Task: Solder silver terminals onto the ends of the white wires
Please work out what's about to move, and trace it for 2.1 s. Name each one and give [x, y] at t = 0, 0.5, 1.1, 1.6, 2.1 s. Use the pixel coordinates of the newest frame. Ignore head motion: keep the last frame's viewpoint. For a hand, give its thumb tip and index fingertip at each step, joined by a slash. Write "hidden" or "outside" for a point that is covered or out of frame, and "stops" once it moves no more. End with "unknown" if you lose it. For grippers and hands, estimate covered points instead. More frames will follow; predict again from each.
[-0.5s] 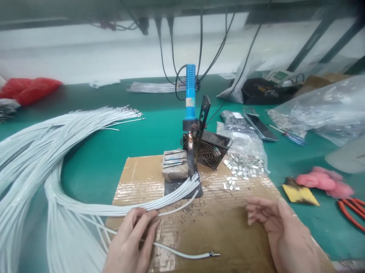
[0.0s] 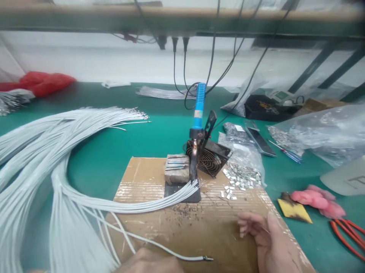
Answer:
white wire with small connector: hidden [183, 242] [178, 236] [182, 243] [181, 233]
thin silver solder wire: hidden [228, 258] [226, 249] [237, 264] [215, 262]
right hand: [262, 212]/[238, 216] [185, 240]/[184, 238] [191, 227]/[186, 229] [189, 239]/[187, 258] [189, 234]/[185, 246]

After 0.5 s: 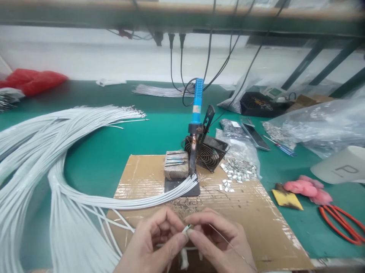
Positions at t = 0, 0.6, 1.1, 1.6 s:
white wire with small connector: [185, 231] [181, 226] [185, 233] [183, 223]
thin silver solder wire: [228, 243] [226, 235] [237, 248] [217, 248]
left hand: [194, 227]/[181, 240] [187, 221]/[176, 242] [191, 228]/[180, 248] [189, 215]/[181, 231]
right hand: [187, 230]/[186, 227] [193, 217]/[188, 219] [191, 228]/[190, 245] [191, 224]/[187, 235]

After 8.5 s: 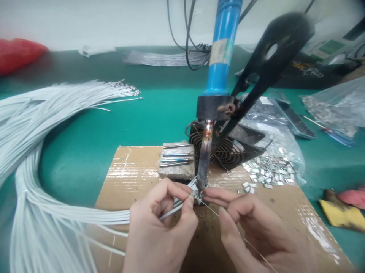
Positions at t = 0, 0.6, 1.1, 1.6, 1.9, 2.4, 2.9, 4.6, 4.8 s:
thin silver solder wire: [245, 240] [249, 239] [252, 237] [252, 237] [252, 236] [251, 235] [249, 234] hidden hidden
left hand: [189, 201]/[190, 207] [192, 196]/[191, 202] [194, 197]/[190, 201] [193, 196]/[190, 200] [193, 196]/[190, 200] [193, 196]/[191, 200] [193, 197]/[190, 201] stops

